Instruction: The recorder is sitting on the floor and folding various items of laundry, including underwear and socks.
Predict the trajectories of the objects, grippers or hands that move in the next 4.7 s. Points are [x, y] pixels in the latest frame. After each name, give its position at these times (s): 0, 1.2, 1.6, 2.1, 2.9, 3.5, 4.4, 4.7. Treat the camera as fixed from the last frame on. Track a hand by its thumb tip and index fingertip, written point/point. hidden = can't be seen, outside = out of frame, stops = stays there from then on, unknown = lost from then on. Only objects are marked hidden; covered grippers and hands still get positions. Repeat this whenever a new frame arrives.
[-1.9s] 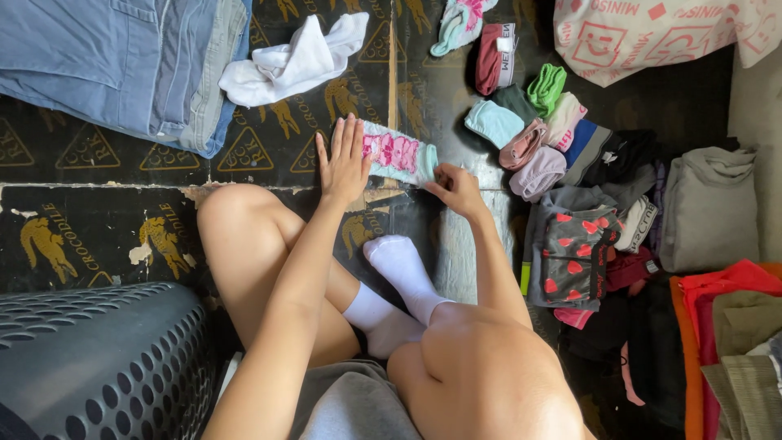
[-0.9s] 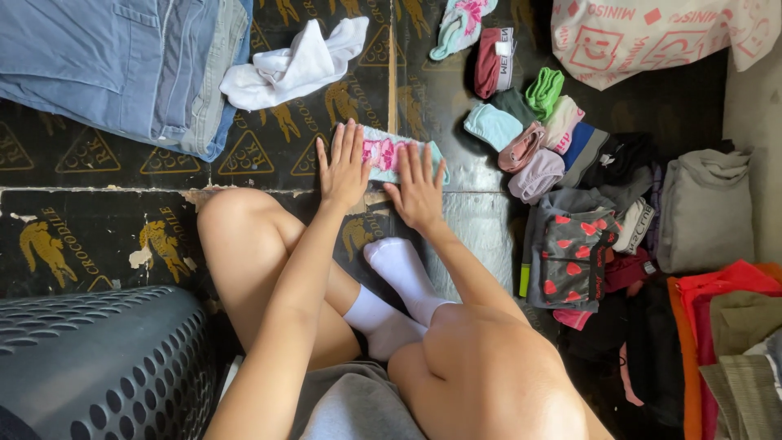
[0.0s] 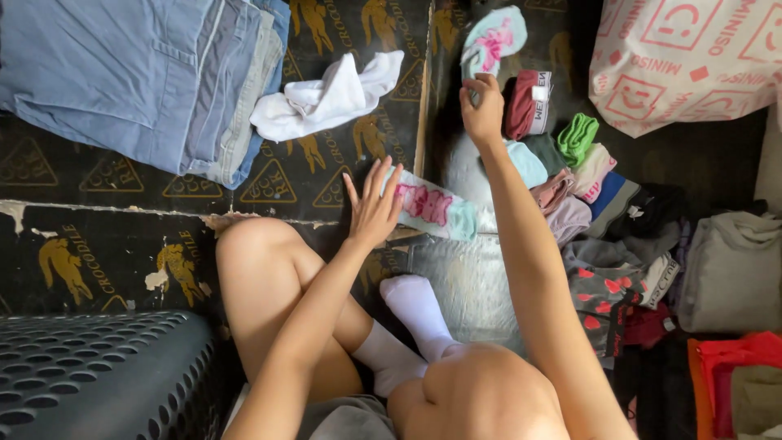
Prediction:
mint sock with pink print: [491, 46] [401, 187] [397, 199] [372, 190] [420, 273] [439, 252] [433, 226] [454, 213]
left hand: [401, 195]/[398, 165] [409, 211]/[409, 199] [352, 188]/[374, 171] [336, 185]/[358, 167] [327, 257]/[394, 260] [427, 235]/[418, 237] [421, 200]/[405, 171] [385, 196]/[385, 197]
right hand: [457, 94]/[464, 84] [454, 202]/[462, 198] [451, 225]/[459, 218] [450, 227]/[433, 226] [465, 212]/[474, 203] [450, 249]/[451, 237] [458, 217]/[451, 211] [515, 229]/[499, 217]

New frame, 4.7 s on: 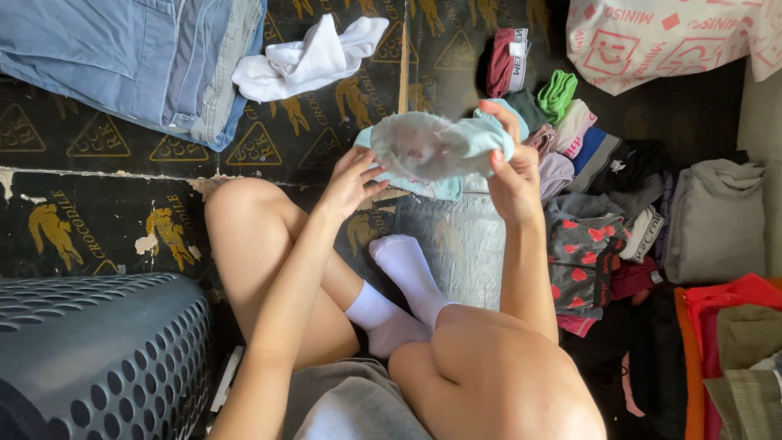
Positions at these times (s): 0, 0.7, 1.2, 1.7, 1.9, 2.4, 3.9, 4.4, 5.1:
mint sock with pink print: [413, 183] [413, 183] [413, 183] hidden hidden hidden hidden hidden [443, 162]
mint sock with pink print: [435, 145] [418, 185] [420, 209] [420, 167] [417, 170] [411, 170] [409, 149] [398, 154] [401, 161]
left hand: [371, 154]/[371, 156] [369, 159]/[370, 161] [368, 181]/[369, 190] [370, 126]/[368, 126] [371, 133]/[365, 135] [368, 161]/[357, 154] [403, 182]/[393, 180] [397, 197]/[395, 181] [400, 184]/[389, 167]
right hand: [495, 157]/[479, 147] [483, 192]/[474, 192] [478, 210]/[470, 181] [462, 189]/[475, 164] [454, 188]/[466, 171] [407, 184]/[417, 150] [413, 205]/[410, 190] [417, 184]/[412, 177] [414, 179]/[408, 165]

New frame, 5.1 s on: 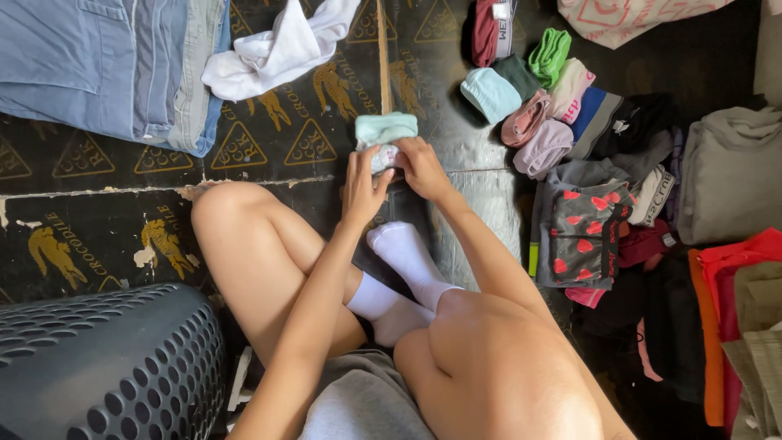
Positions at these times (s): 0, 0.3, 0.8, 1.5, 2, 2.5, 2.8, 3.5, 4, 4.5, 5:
mint sock with pink print: [386, 142] [385, 142] [377, 145] [386, 154] [396, 187] [398, 208] [393, 209] [399, 238] [394, 237] [416, 223] [413, 227]
mint sock with pink print: [386, 142] [385, 142] [377, 145] [386, 154] [396, 187] [398, 208] [393, 209] [399, 238] [394, 237] [416, 223] [413, 227]
left hand: [388, 166]/[375, 149] [385, 152]/[373, 148] [378, 150]/[351, 146] [385, 168]/[380, 144] [386, 210]/[379, 177] [385, 228]/[388, 195] [378, 236]/[394, 215] [376, 213]/[395, 208] [380, 207]/[375, 204] [365, 186]/[361, 187] [366, 184]/[376, 201]
right hand: [402, 159]/[394, 145] [405, 159]/[400, 142] [387, 152]/[393, 145] [397, 170]/[402, 119] [402, 190]/[405, 194] [402, 210]/[410, 230] [402, 210]/[408, 220] [395, 251]/[405, 233] [406, 244]/[416, 241] [417, 246]/[430, 225] [421, 257]/[426, 237]

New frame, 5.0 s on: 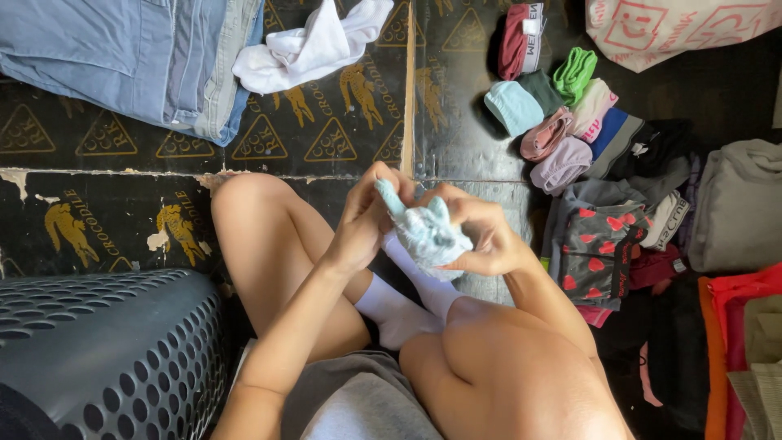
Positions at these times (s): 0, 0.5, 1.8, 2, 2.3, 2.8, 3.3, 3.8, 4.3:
mint sock with pink print: [430, 233] [447, 200] [438, 213] [436, 210] [432, 202] [461, 170] [441, 170] [422, 186] [406, 166]
mint sock with pink print: [430, 233] [447, 200] [438, 213] [436, 210] [432, 202] [461, 170] [441, 170] [422, 186] [406, 166]
left hand: [387, 188]/[395, 205] [405, 214]/[426, 186] [421, 213]/[433, 186] [412, 205]/[425, 176] [418, 206]/[434, 182] [433, 212]/[429, 206] [428, 215]/[422, 221] [426, 184]/[421, 152] [397, 167]/[381, 139]
right hand: [436, 263]/[443, 244] [462, 208]/[486, 178] [460, 222]/[449, 190] [464, 223]/[453, 187] [429, 230]/[439, 207] [456, 167]/[496, 150] [450, 177]/[465, 156] [418, 177]/[424, 153] [433, 176]/[437, 170]

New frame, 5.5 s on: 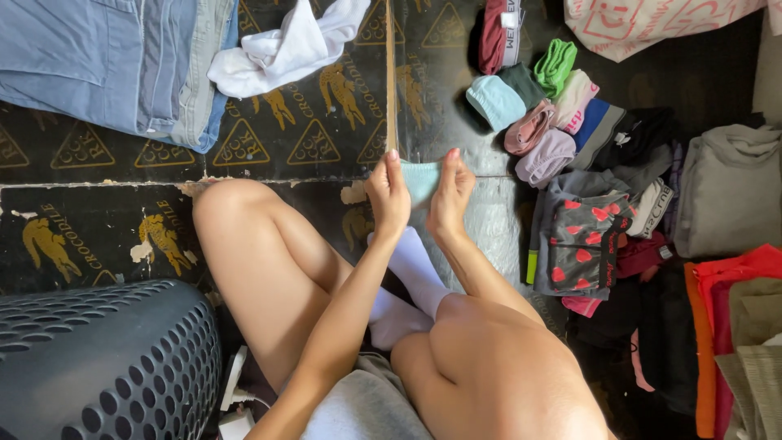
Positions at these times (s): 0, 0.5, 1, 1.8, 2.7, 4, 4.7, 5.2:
mint sock with pink print: [419, 181] [444, 175] [503, 172] [512, 177] stops
mint sock with pink print: [419, 181] [444, 175] [503, 172] [512, 177] stops
white sock: [292, 40] [292, 40] [335, 55] [410, 116] [386, 133] [429, 223] [425, 166] [395, 160]
white sock: [271, 68] [271, 68] [275, 93] [447, 108] [421, 122] stops
left hand: [394, 155]/[402, 167] [409, 146]/[395, 127] [332, 80]/[329, 56] [427, 114]/[425, 45] [330, 101]/[319, 76] [409, 186]/[403, 171] [452, 129]/[455, 108] [371, 106]/[364, 59]
right hand: [453, 152]/[441, 174] [485, 154]/[469, 161] [496, 181]/[528, 172] [409, 161]/[422, 109] [464, 159]/[458, 158] [473, 157]/[479, 164] [464, 117]/[453, 59] [397, 175]/[392, 159]

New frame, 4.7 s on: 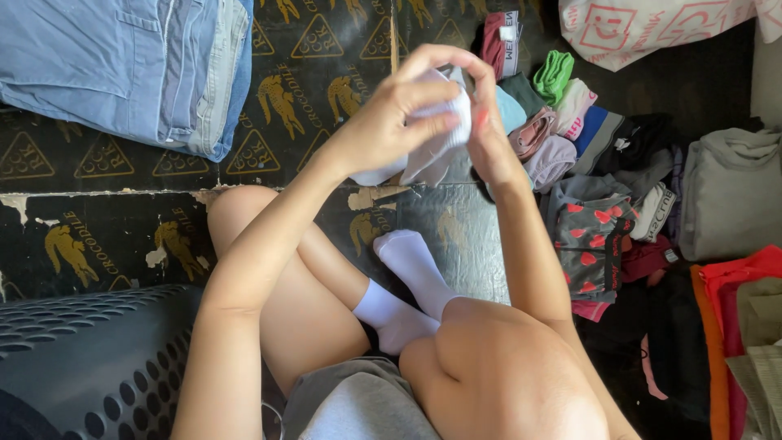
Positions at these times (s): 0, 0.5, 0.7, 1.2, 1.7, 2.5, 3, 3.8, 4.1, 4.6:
white sock: [440, 128] [407, 156] [404, 184] [391, 190] [377, 163] [382, 127] [382, 127] [382, 127] [382, 127] hidden
white sock: [381, 170] [381, 170] [381, 170] [381, 170] [434, 121] [468, 64] [448, 126] [461, 144] [393, 125] [399, 143]
left hand: [460, 124]/[463, 105] [382, 111]/[374, 67] [394, 154]/[387, 109] [357, 151]/[353, 149] [312, 128]/[303, 108] [428, 145]/[405, 106] [427, 113]/[423, 109] [377, 122]/[386, 112] [343, 107]/[305, 82] [348, 132]/[329, 93]
right hand: [471, 114]/[459, 62] [408, 178]/[402, 163] [401, 190]/[391, 175] [412, 228]/[394, 178] [429, 167]/[431, 140] [474, 71]/[475, 51] [448, 99]/[478, 98] [533, 174]/[529, 165] [461, 172]/[450, 166] [456, 205]/[447, 191]

